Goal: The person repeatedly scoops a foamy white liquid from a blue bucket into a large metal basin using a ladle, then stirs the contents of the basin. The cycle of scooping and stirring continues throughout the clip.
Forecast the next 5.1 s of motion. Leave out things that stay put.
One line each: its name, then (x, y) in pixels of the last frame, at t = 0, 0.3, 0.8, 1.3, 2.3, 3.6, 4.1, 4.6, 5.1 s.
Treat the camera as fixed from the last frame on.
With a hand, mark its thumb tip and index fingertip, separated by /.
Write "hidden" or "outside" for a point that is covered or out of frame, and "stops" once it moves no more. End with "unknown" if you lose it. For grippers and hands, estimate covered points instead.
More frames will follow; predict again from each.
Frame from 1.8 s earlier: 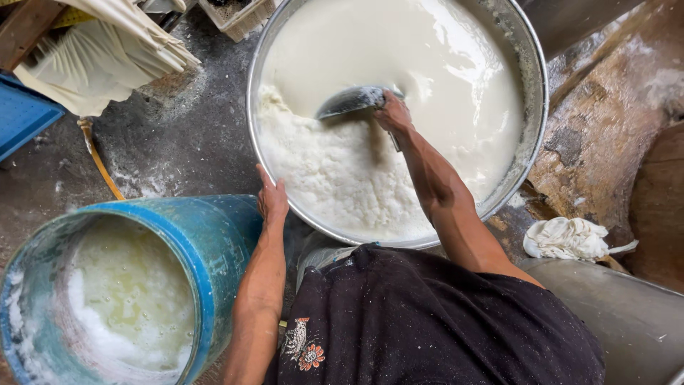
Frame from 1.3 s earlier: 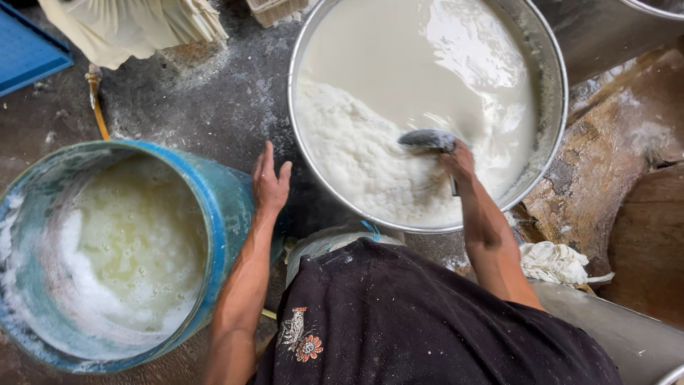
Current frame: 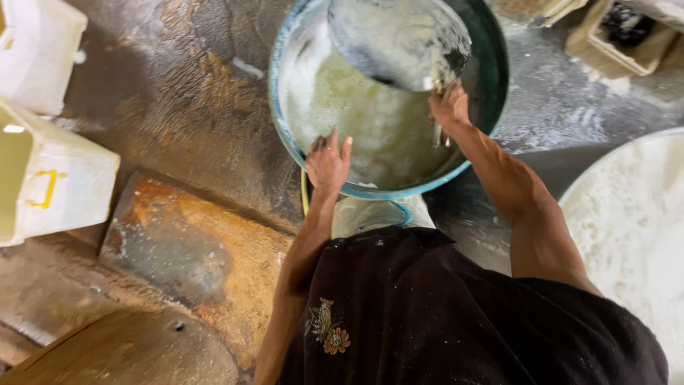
large metal ladle: (399, 41) (385, 73) (363, 81) (452, 86) (681, 266) outside (459, 21) (401, 77) (384, 79)
left hand: (349, 141)/(335, 130) (345, 130)/(332, 120) (341, 129)/(319, 113) (337, 127)/(322, 113) (419, 151)/(400, 142) (349, 136)/(336, 140) (339, 117)/(331, 123) (359, 125)/(347, 125) (364, 113)/(339, 95)
right hand: (432, 97)/(439, 96) (413, 90)/(418, 93) (378, 131)/(376, 135) (466, 155)/(465, 163) (614, 281)/(614, 282) outside (452, 123)/(448, 133) (425, 106)/(432, 106) (395, 123)/(396, 131)

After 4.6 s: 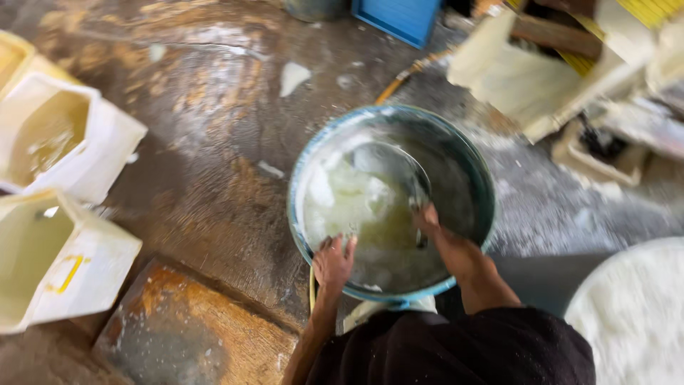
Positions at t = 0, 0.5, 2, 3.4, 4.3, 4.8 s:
large metal ladle: (387, 184) (373, 190) (672, 341) outside (635, 328) outside
left hand: (353, 239)/(341, 235) (359, 230)/(335, 213) (398, 247)/(384, 235) (408, 233)/(393, 219) (483, 255)/(477, 232) (492, 281)/(485, 254)
right hand: (409, 210)/(415, 209) (384, 228)/(385, 236) (617, 353)/(619, 358) outside (631, 365)/(652, 357) outside

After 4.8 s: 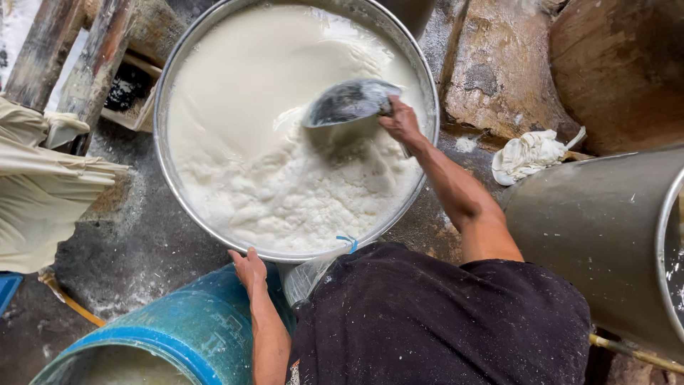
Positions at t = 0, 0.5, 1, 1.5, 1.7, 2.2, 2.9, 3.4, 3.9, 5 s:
large metal ladle: (351, 105) (350, 104) (240, 88) (274, 133) (310, 122) (386, 119) (278, 92) (244, 127) (318, 115) (264, 88)
left hand: (252, 248)/(228, 252) (254, 246)/(232, 247) (261, 256)/(240, 260) (262, 255)/(242, 258) (262, 252)/(241, 253) (260, 244)/(238, 247) (262, 249)/(241, 253) (261, 252)/(240, 256) (256, 250)/(236, 252) (257, 256)/(238, 258)
right hand: (384, 120)/(385, 105) (383, 143)/(385, 138) (284, 112)/(285, 108) (309, 133)/(300, 111) (342, 127)/(338, 104) (420, 138)/(424, 126) (316, 119)/(317, 118) (274, 124)/(267, 105) (344, 118)/(347, 99) (302, 116)/(307, 117)

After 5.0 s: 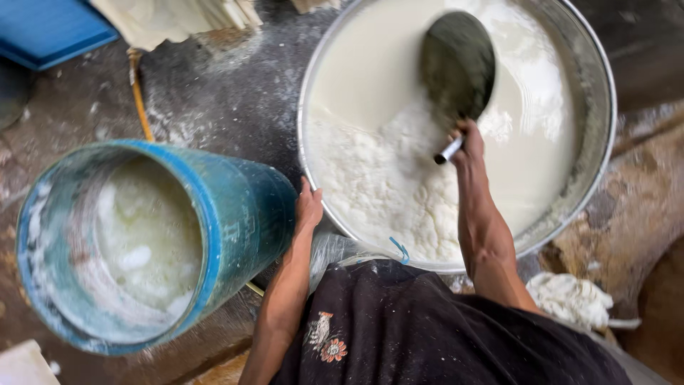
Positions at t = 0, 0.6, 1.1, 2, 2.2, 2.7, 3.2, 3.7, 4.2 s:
large metal ladle: (457, 68) (420, 94) (503, 153) (496, 115) (474, 78) (425, 88) (493, 140) (532, 189) (486, 116)
left hand: (320, 190)/(303, 177) (327, 196)/(308, 182) (334, 195)/(315, 179) stops
right hand: (462, 119)/(464, 123) (445, 115)/(454, 95) (525, 180)/(540, 169) (490, 165)/(493, 167) (476, 131)/(480, 131) (453, 112)/(458, 95) (509, 167)/(528, 149) (542, 233)/(559, 223) (487, 164)/(491, 163)

